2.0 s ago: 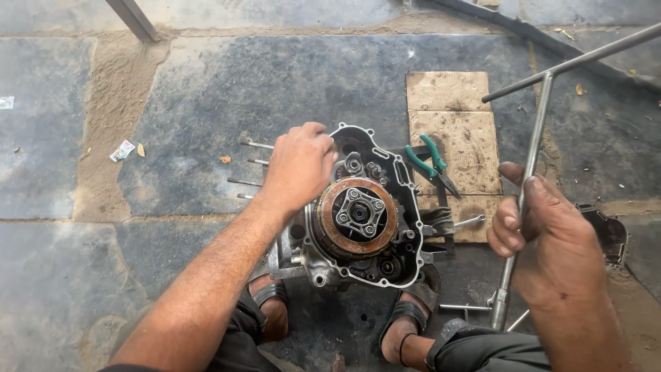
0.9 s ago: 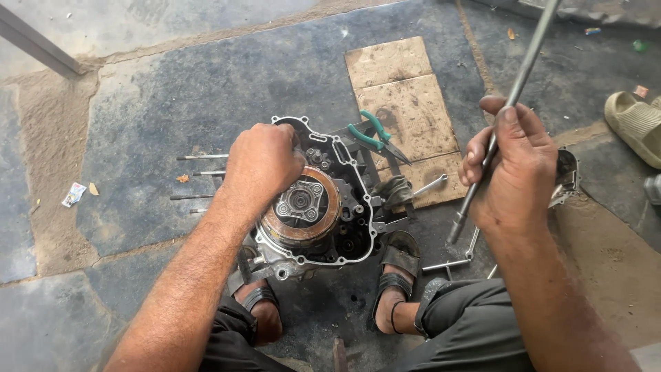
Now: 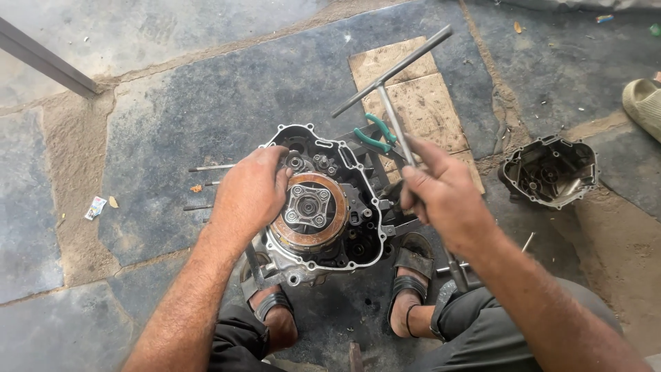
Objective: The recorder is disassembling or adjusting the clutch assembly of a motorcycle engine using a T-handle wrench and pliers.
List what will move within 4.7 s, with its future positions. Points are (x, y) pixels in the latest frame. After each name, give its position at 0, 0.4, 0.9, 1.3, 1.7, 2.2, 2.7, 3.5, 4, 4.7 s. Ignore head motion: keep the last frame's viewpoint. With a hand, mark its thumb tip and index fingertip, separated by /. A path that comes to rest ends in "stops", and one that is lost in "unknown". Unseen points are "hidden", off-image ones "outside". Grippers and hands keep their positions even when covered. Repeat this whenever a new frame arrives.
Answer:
steel T-handle wrench: (405, 151) (358, 182) (335, 201) (333, 202) (329, 201) (450, 136) (461, 193) (412, 230) stops
green-handled pliers: (384, 142) (384, 142) (384, 142) (384, 142) (384, 142) (384, 142) (384, 142) (384, 142) (356, 132) (267, 112)
left hand: (288, 169)/(281, 153) (285, 169)/(281, 148) (285, 170)/(279, 149) (285, 169)/(279, 149) (283, 171)/(277, 146) (291, 172)/(280, 165) (303, 162)/(290, 158) (247, 148)/(237, 126) (256, 147)/(240, 133) (286, 139)/(282, 129)
right hand: (407, 171)/(400, 141) (375, 215)/(367, 171) (362, 227)/(353, 187) (367, 226)/(358, 186) (368, 228)/(353, 186) (444, 144)/(442, 130) (456, 185)/(458, 186) (423, 132)/(440, 117) (369, 134)/(365, 101) (287, 64)/(281, 41)

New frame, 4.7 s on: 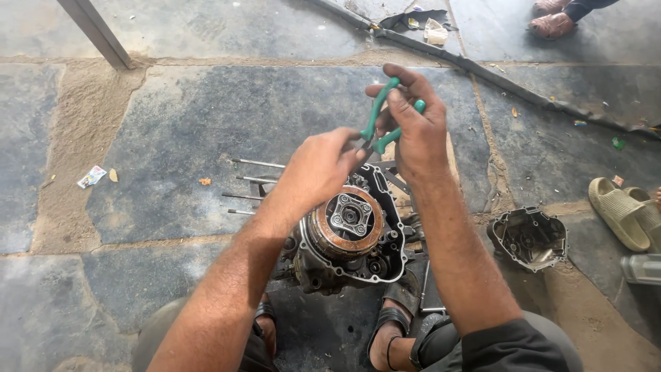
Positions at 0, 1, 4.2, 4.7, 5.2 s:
green-handled pliers: (382, 126) (359, 137) hidden (482, 215) (479, 216)
left hand: (357, 154)/(351, 144) (355, 151)/(344, 145) (366, 164)/(364, 166) (344, 187)/(339, 181) (338, 183)/(342, 177)
right hand: (393, 92)/(387, 71) (383, 105)/(363, 98) (425, 174)/(410, 157) (488, 181)/(484, 158) (484, 179)/(479, 156)

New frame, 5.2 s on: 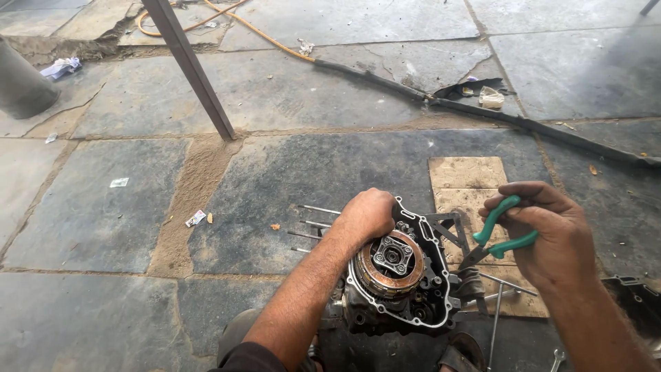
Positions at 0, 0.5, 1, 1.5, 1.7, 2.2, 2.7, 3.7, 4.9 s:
green-handled pliers: (495, 236) (496, 233) (493, 230) (481, 223) (483, 219) stops
right hand: (517, 212)/(507, 191) (518, 210)/(508, 189) (514, 205)/(505, 184) (503, 200)/(494, 180) (504, 196)/(495, 175) (497, 191)/(492, 173) (499, 193)/(494, 175) stops

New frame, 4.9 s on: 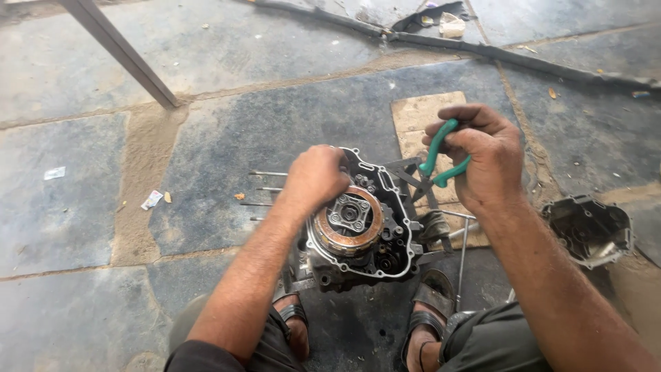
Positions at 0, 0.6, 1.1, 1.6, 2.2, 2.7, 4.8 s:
green-handled pliers: (438, 162) (436, 168) (432, 167) (425, 165) (414, 151) (415, 152) hidden
left hand: (343, 177)/(345, 168) (345, 178)/(341, 168) (346, 179)/(343, 172) (347, 176)/(343, 171) (348, 165)/(342, 165) (350, 169)/(339, 167) (371, 181)/(369, 183)
right hand: (453, 136)/(445, 115) (452, 141)/(443, 120) (447, 140)/(439, 119) (439, 139)/(430, 119) (428, 124)/(421, 106) (427, 127)/(418, 109) unknown

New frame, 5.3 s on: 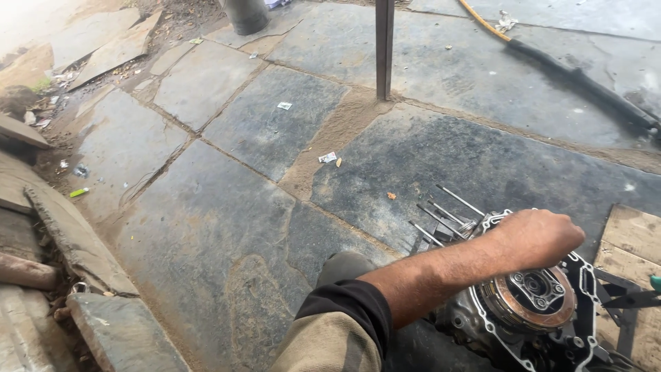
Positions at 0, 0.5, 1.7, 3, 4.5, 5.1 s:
left hand: (561, 246)/(556, 246) (553, 238)/(544, 247) (552, 233)/(541, 233) (548, 236)/(540, 232) (496, 222)/(492, 207) (568, 235)/(557, 229)

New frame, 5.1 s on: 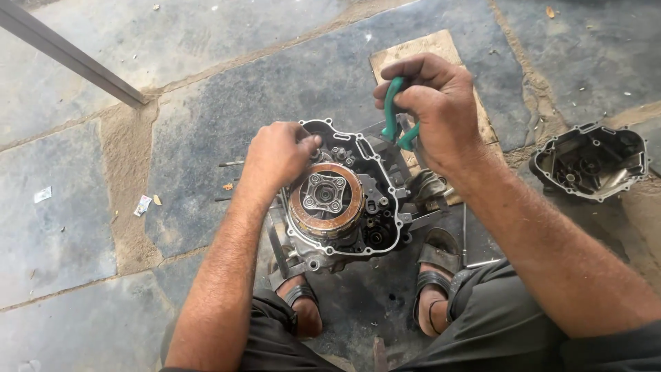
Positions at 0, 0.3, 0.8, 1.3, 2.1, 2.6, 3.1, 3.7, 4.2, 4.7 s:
green-handled pliers: (397, 122) (396, 118) (399, 114) (394, 123) (342, 113) (342, 117) (333, 103) stops
left hand: (314, 142)/(308, 142) (311, 155)/(304, 140) (317, 136)/(307, 136) (315, 150)/(307, 139) (341, 120)/(328, 114) (344, 129)/(327, 116) (330, 126)/(334, 116) (325, 121)/(328, 125) stops
right hand: (404, 97)/(387, 75) (403, 96)/(385, 74) (404, 95)/(385, 73) (399, 102)/(379, 81) (351, 94)/(323, 71) (350, 103)/(321, 86) (315, 110)/(325, 76) (324, 105)/(319, 80) (338, 102)/(322, 85) (336, 106)/(322, 86)

